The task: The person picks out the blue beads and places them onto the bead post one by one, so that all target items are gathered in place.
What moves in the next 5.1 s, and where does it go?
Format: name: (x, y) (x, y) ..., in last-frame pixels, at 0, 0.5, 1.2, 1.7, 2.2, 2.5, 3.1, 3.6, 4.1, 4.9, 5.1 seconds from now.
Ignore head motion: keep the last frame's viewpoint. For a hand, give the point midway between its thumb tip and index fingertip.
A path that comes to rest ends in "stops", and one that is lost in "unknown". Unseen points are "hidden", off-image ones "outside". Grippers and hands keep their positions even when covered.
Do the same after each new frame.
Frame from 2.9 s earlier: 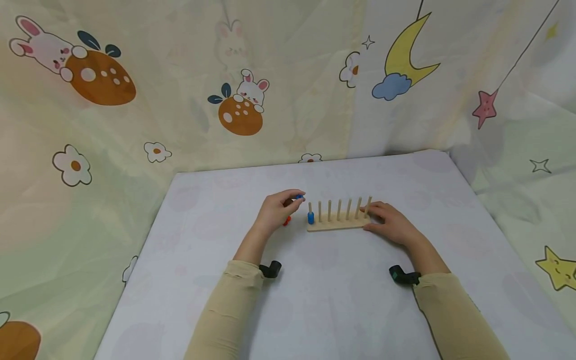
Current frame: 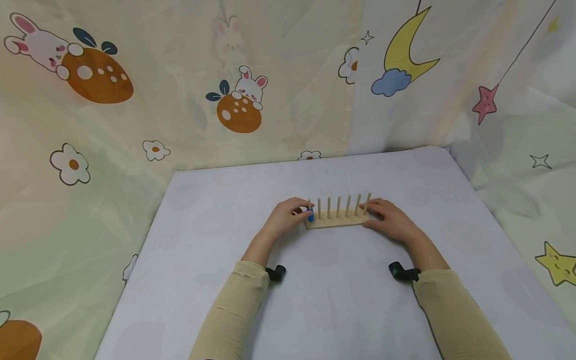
blue bead: hidden hidden (276, 213) (276, 213) (276, 212) (273, 206) (280, 197) (298, 196) (306, 196) stops
left hand: (314, 211) (301, 207) (277, 210) (279, 212) (279, 213) (277, 208) (285, 200) (303, 198) (311, 199) stops

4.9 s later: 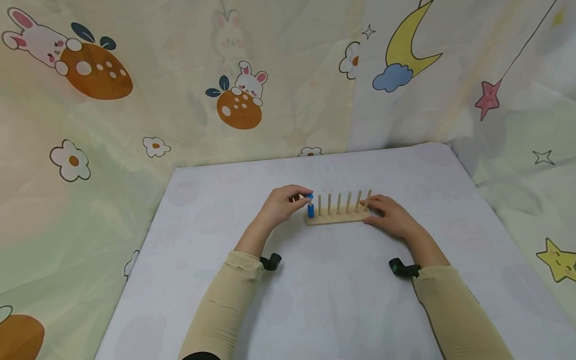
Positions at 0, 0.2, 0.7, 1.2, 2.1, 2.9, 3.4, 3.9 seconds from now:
left hand: (313, 197) (313, 198) (313, 203) (313, 205) (281, 206) stops

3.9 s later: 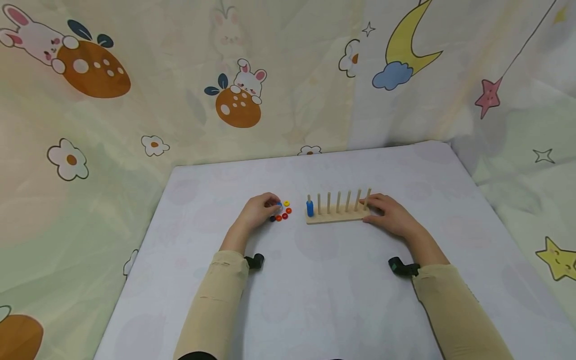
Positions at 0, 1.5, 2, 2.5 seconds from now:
blue bead: (279, 205) (298, 190) (308, 192) (309, 195)
left hand: (282, 206) (303, 191) (312, 193) (314, 196)

